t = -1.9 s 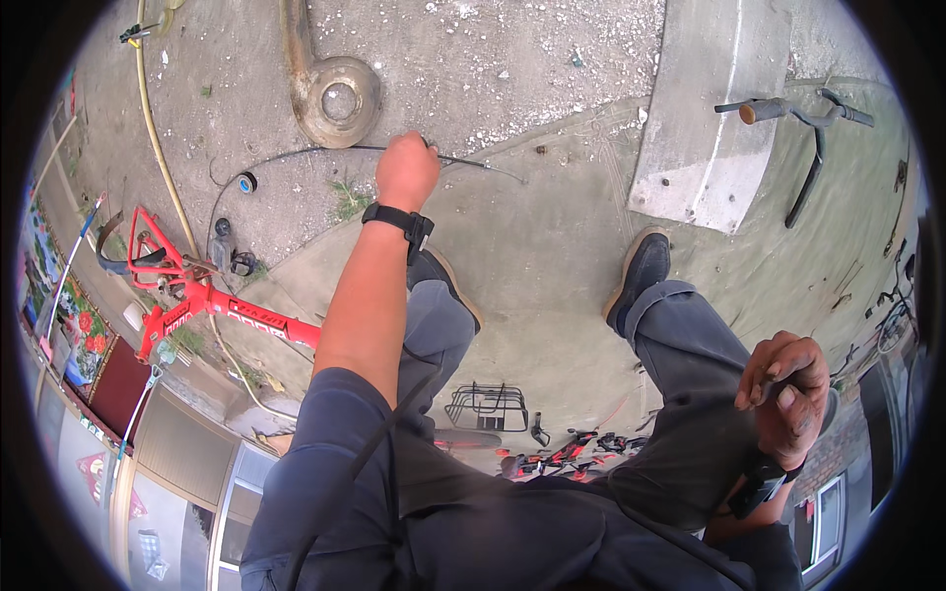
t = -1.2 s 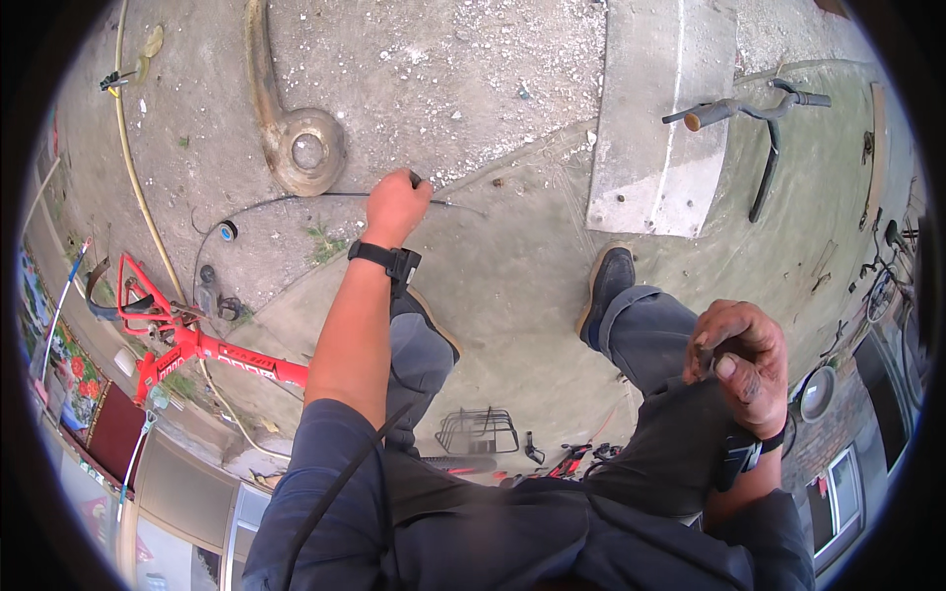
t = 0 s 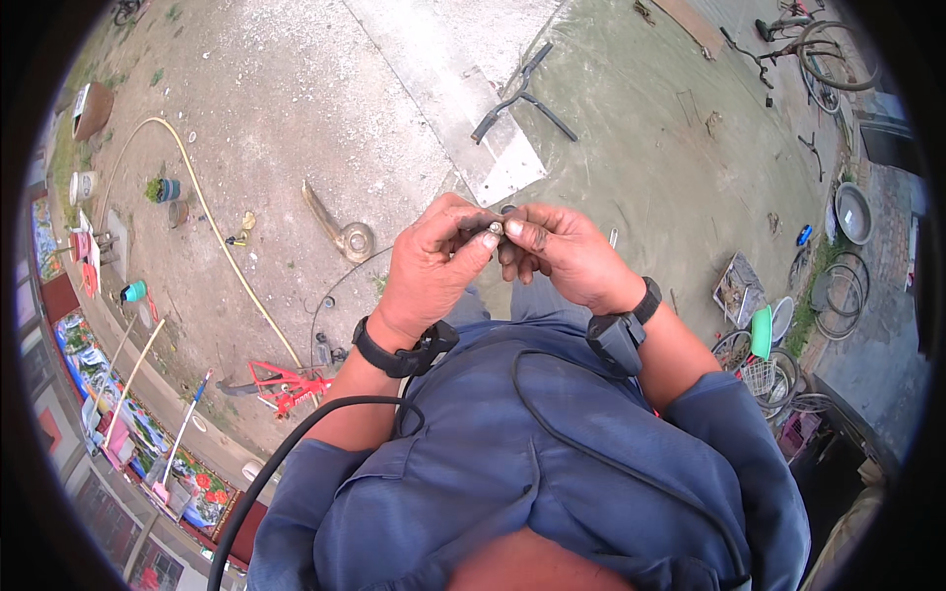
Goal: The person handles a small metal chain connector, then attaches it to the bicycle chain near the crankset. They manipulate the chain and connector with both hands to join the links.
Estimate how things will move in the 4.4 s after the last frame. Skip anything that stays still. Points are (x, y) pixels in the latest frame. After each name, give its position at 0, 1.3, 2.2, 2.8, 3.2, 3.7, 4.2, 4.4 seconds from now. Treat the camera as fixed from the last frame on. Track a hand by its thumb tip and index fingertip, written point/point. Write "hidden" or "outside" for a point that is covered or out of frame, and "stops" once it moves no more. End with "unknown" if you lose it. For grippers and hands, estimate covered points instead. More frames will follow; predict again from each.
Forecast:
small metal chain connector (bolt-like fastener): (495, 229) (665, 365) (633, 369) (593, 354) (580, 355) (612, 359) (612, 369) (609, 375)
left hand: (489, 240)/(494, 228) (579, 332)/(615, 307) (612, 305)/(632, 329) (598, 354)/(603, 309) (581, 356)/(585, 313) (453, 311)/(460, 294) (479, 318)/(490, 300) (502, 314)/(512, 300)
right hand: (512, 223)/(499, 238) (674, 375)/(664, 360) (643, 380)/(635, 365) (602, 370)/(604, 342) (590, 368)/(590, 350) (616, 369)/(609, 357) (618, 376)/(617, 362) (615, 385)/(617, 368)

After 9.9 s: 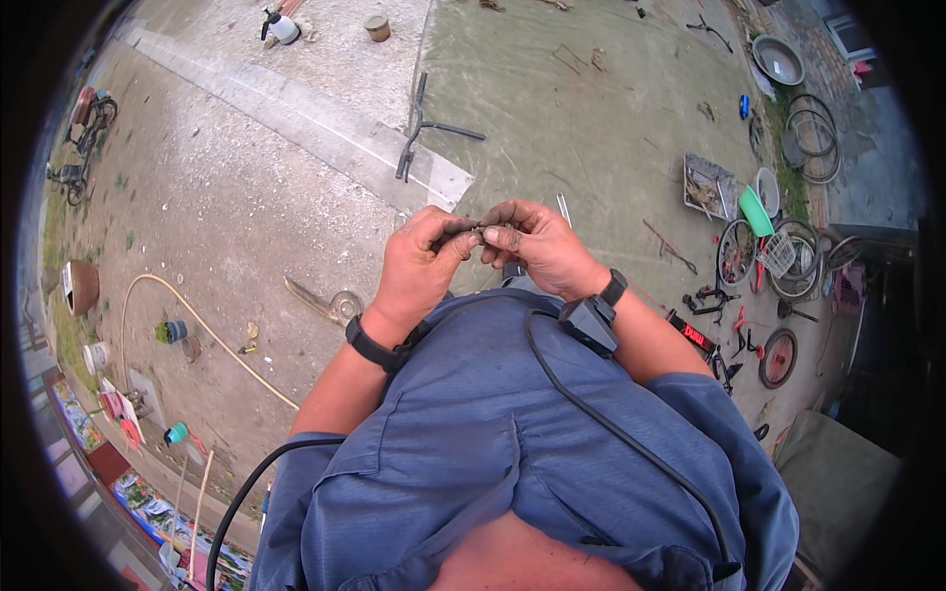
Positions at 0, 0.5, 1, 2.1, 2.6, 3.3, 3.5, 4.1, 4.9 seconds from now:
small metal chain connector (bolt-like fastener): (479, 230) (479, 234) (477, 249) (652, 171) (686, 94) (712, 46) (730, 42) (762, 60) (770, 86)
left hand: (470, 237)/(471, 230) (470, 241)/(468, 232) (470, 256)/(469, 254) (648, 174)/(647, 170) (680, 90)/(682, 90) (710, 44)/(707, 45) (729, 41)/(727, 41) (760, 57)/(760, 57) (788, 96)/(790, 103)
right hand: (492, 230)/(482, 226) (488, 235)/(479, 232) (486, 253)/(480, 247) (660, 172)/(649, 174) (694, 96)/(685, 96) (717, 48)/(712, 48) (736, 45)/(731, 45) (767, 61)/(759, 62) (778, 109)/(772, 112)

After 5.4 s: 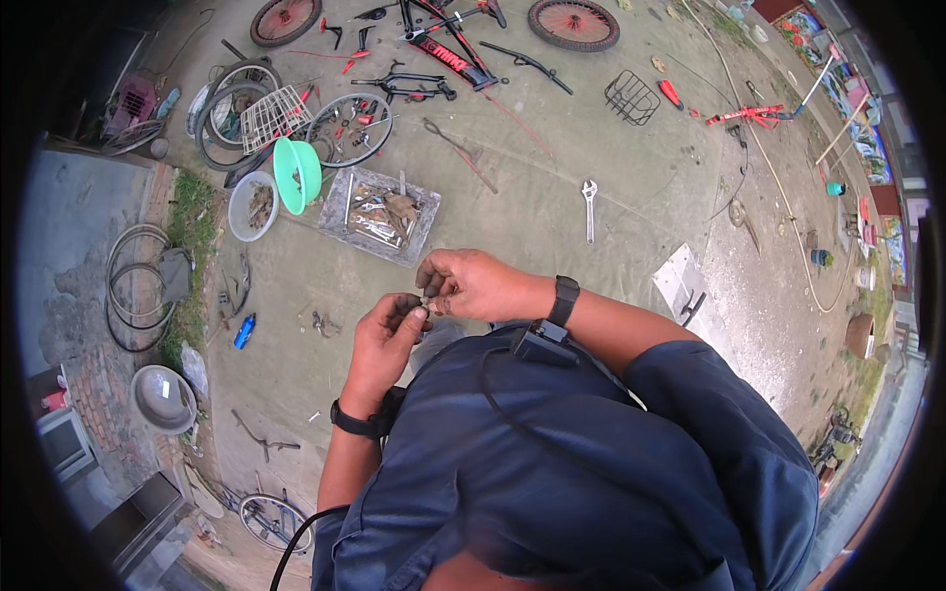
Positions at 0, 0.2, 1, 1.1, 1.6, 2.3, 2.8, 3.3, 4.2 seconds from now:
small metal chain connector (bolt-like fastener): (424, 301) (461, 287) (505, 269) (504, 269) (497, 268) (495, 269) (493, 266) (488, 265) (485, 267)
left hand: (422, 312)/(422, 301) (456, 298)/(458, 280) (497, 277)/(498, 265) (495, 275)/(497, 263) (494, 273)/(493, 265) (492, 275)/(492, 267) (489, 273)/(489, 265) (485, 272)/(484, 264) (480, 275)/(477, 272)
right hand: (434, 306)/(425, 287) (470, 295)/(465, 272) (518, 267)/(508, 278) (516, 265)/(505, 277) (508, 268)/(497, 273) (508, 271)/(498, 275) (505, 267)/(495, 274) (503, 262)/(494, 275) (501, 270)/(492, 266)

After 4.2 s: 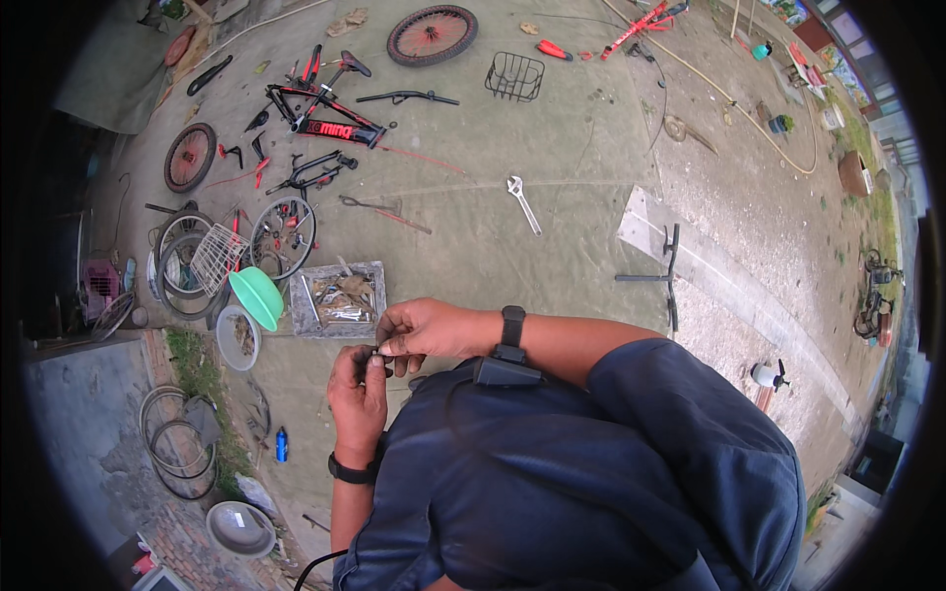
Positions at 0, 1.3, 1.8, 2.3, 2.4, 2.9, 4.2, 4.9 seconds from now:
small metal chain connector (bolt-like fastener): (375, 352) (374, 358) (382, 357) (382, 371) (380, 377) (424, 331) (519, 17) outside
left hand: (375, 359)/(373, 357) (374, 362)/(370, 357) (380, 365)/(375, 357) (381, 380)/(375, 372) (380, 384)/(374, 376) (419, 338)/(420, 326) (518, 19)/(518, 18) outside
right hand: (385, 350)/(382, 347) (388, 359)/(384, 357) (396, 358)/(386, 350) (390, 370)/(383, 364) (385, 372)/(384, 373) (429, 329)/(433, 337) (526, 14)/(524, 22) outside

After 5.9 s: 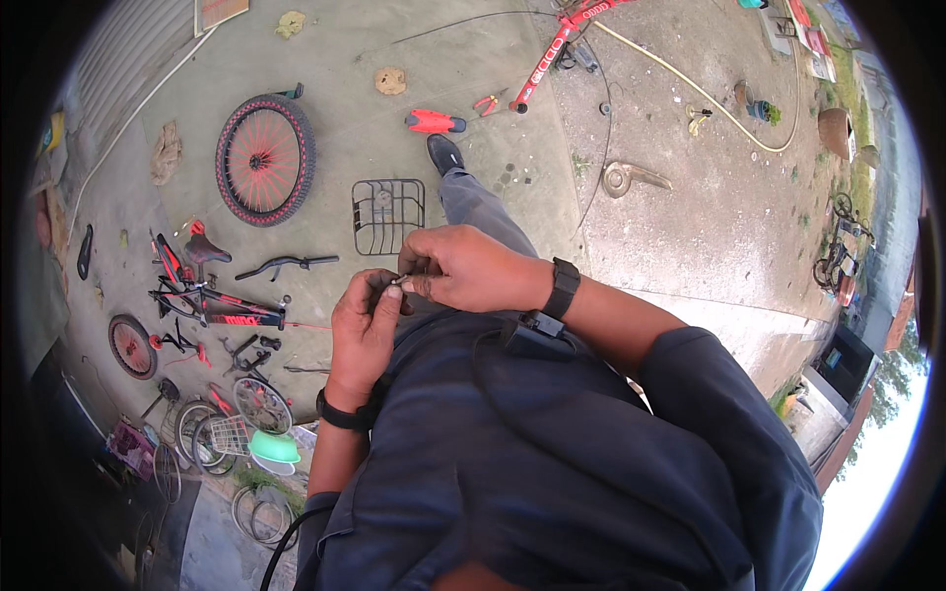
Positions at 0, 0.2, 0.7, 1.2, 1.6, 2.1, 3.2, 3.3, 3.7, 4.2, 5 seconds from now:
small metal chain connector (bolt-like fastener): (398, 281) (417, 336) (511, 350) (592, 327) (603, 325) (585, 351) (433, 504) (433, 510) (446, 528) (472, 545) (453, 551)
left hand: (394, 290)/(394, 286) (406, 332)/(413, 338) (498, 350)/(505, 355) (582, 328)/(580, 331) (590, 326)/(589, 331) (573, 353)/(574, 355) (432, 511)/(441, 499) (436, 516)/(439, 504) (451, 531)/(447, 523) (477, 546)/(473, 541) (455, 550)/(454, 545)
right hand: (413, 288)/(415, 274) (430, 344)/(430, 330) (526, 361)/(521, 349) (606, 340)/(602, 327) (616, 338)/(610, 325) (598, 365)/(594, 349) (440, 506)/(429, 501) (440, 511)/(429, 507) (446, 531)/(439, 526) (472, 547)/(468, 544) (450, 555)/(449, 552)

